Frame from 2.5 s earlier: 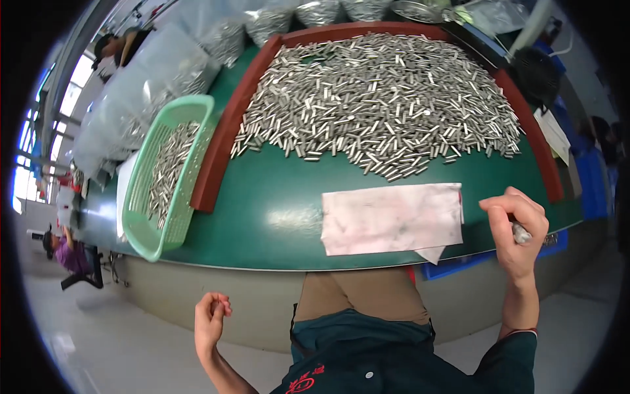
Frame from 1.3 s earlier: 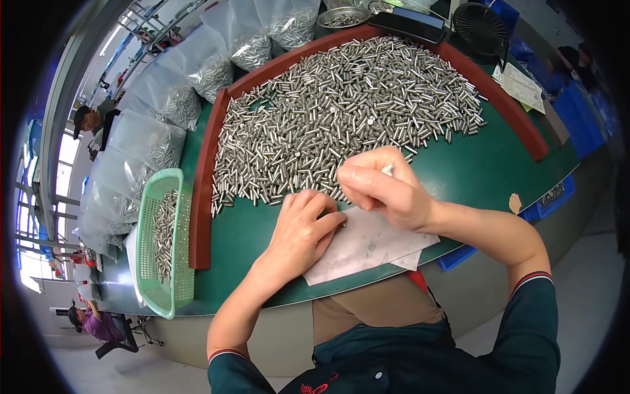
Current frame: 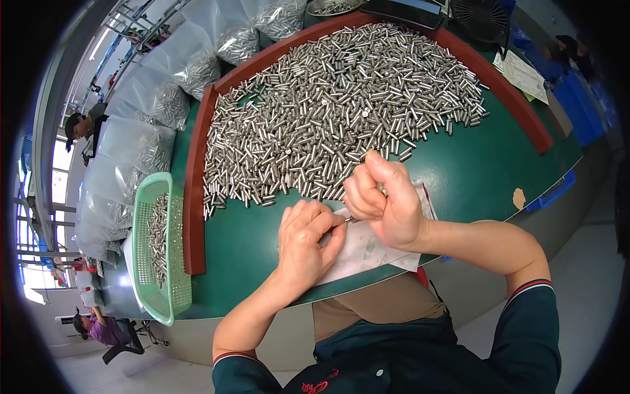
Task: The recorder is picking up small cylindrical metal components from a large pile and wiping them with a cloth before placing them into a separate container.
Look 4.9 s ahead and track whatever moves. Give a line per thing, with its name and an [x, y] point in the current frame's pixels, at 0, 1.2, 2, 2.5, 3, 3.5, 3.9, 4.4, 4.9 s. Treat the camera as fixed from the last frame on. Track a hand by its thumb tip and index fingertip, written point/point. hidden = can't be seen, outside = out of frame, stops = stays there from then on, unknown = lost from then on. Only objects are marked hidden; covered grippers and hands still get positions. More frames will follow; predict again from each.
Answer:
metal scraper tool with wrapped handle: [372, 199] [369, 140] [365, 191] [362, 195] [358, 198] [352, 200] [351, 198] [350, 202] [359, 196]
small cylindrical metal pin: hidden [325, 192] [338, 218] [337, 218] [339, 220] [336, 218] [300, 199] hidden hidden
small cylindrical metal pin: hidden hidden hidden hidden hidden hidden hidden [304, 184] [337, 224]
left hand: [338, 227]/[338, 225] [329, 197]/[314, 195] [331, 224]/[328, 224] [331, 225]/[326, 225] [333, 225]/[326, 226] [331, 224]/[325, 224] [289, 190]/[305, 189] [303, 191]/[294, 191] [331, 231]/[328, 228]
right hand: [369, 151]/[384, 202] [369, 83]/[391, 126] [360, 140]/[377, 185] [357, 146]/[375, 189] [350, 162]/[371, 204] [341, 163]/[362, 204] [349, 153]/[369, 195] [345, 154]/[368, 196] [353, 148]/[373, 192]

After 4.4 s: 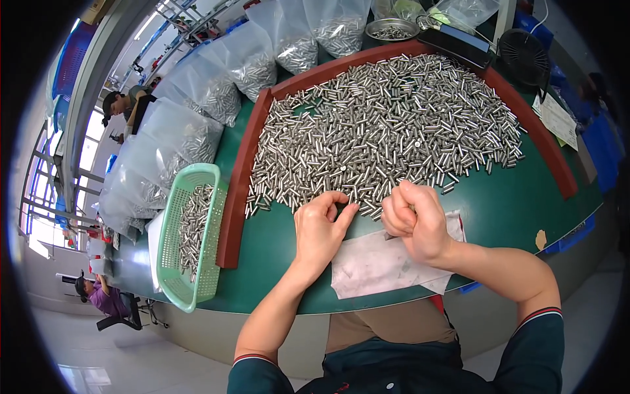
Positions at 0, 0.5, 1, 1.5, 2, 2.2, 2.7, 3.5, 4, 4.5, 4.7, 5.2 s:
small cylindrical metal pin: [351, 201] [377, 242] [377, 243] [376, 244] [376, 241] [356, 221] hidden hidden hidden hidden hidden hidden
small cylindrical metal pin: hidden hidden hidden hidden hidden hidden hidden [374, 238] [375, 238] [370, 233] [346, 221] hidden
left hand: [350, 208]/[341, 206] [370, 248]/[368, 245] [371, 248]/[368, 245] [370, 250]/[366, 247] [370, 245]/[365, 243] [349, 222]/[355, 223] [307, 193]/[316, 212] [366, 242]/[360, 239] [366, 243]/[361, 240] [360, 234]/[355, 235] [339, 219]/[343, 220] [352, 225]/[352, 223]
right hand: [400, 181]/[414, 222] [407, 176]/[418, 218] [404, 184]/[418, 224] [402, 191]/[415, 231] [397, 196]/[408, 233] [402, 191]/[413, 230] [403, 185]/[416, 224] [410, 183]/[419, 223] [405, 188]/[413, 228] [398, 189]/[407, 226] [403, 185]/[411, 223] [403, 183]/[413, 220]

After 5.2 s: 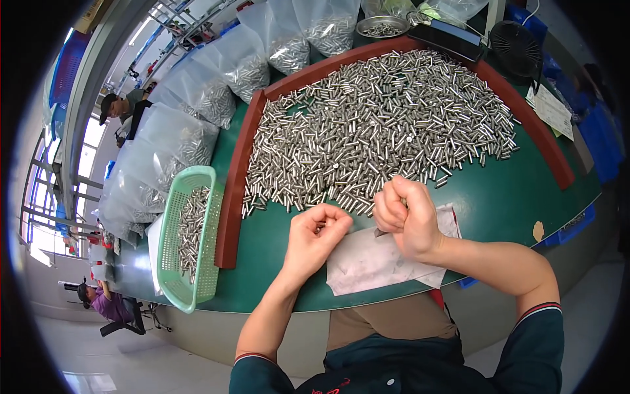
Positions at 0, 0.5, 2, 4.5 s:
metal scraper tool with wrapped handle: [391, 218] [428, 183] [416, 191] [410, 195]
left hand: [344, 222]/[344, 221] [374, 230]/[372, 216] [303, 193]/[304, 198] [338, 218]/[336, 215]
right hand: [392, 178]/[405, 215] [433, 142]/[435, 185] [418, 152]/[429, 190] [414, 152]/[425, 192]

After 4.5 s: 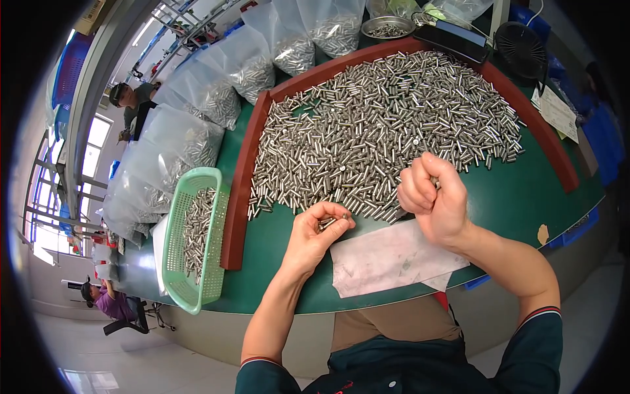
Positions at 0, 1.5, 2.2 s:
metal scraper tool with wrapped handle: [417, 198] [405, 222] [401, 222]
small cylindrical metal pin: [348, 219] [379, 237] [378, 233]
left hand: [346, 220]/[344, 217] [374, 242]/[370, 240] [373, 237]/[367, 236]
right hand: [422, 156]/[433, 195] [402, 185]/[414, 224] [397, 193]/[408, 224]

